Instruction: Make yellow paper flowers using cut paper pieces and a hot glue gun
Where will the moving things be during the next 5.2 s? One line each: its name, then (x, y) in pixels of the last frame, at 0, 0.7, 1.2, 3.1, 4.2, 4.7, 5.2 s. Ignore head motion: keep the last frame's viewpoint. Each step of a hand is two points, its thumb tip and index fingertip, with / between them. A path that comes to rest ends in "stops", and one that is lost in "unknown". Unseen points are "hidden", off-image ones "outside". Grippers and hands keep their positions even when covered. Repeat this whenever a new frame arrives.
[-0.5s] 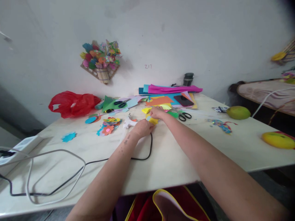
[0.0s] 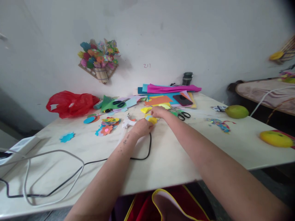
light blue paper piece: (148, 118) (148, 117) (148, 117) (148, 111) stops
bright yellow folded paper: (146, 110) (146, 110) (145, 110) (158, 107) stops
left hand: (152, 127)/(151, 128) (152, 127)/(151, 128) (153, 126)/(151, 128) (149, 111)/(146, 115) (147, 113)/(147, 110) (148, 116)/(149, 112) (148, 116)/(149, 114)
right hand: (154, 116)/(151, 117) (153, 116)/(152, 117) (151, 114)/(149, 113) (172, 104)/(172, 108) (167, 110)/(164, 108) stops

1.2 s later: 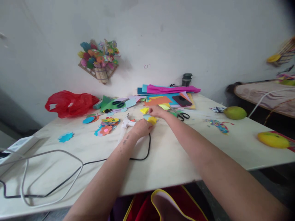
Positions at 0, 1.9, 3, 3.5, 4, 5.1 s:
pale yellow paper piece: (165, 106) (165, 106) (165, 106) (164, 106) (163, 107) (146, 109)
bright yellow folded paper: (145, 110) (157, 107) (157, 107) (157, 107) (157, 107) hidden
left hand: (152, 127)/(151, 128) (149, 112)/(146, 115) (147, 113)/(147, 111) (148, 116)/(148, 113) (148, 116)/(148, 114) (140, 109)/(141, 110)
right hand: (151, 114)/(149, 114) (172, 105)/(171, 108) (166, 111)/(164, 109) (167, 109)/(164, 109) (168, 110)/(164, 108) (152, 109)/(150, 104)

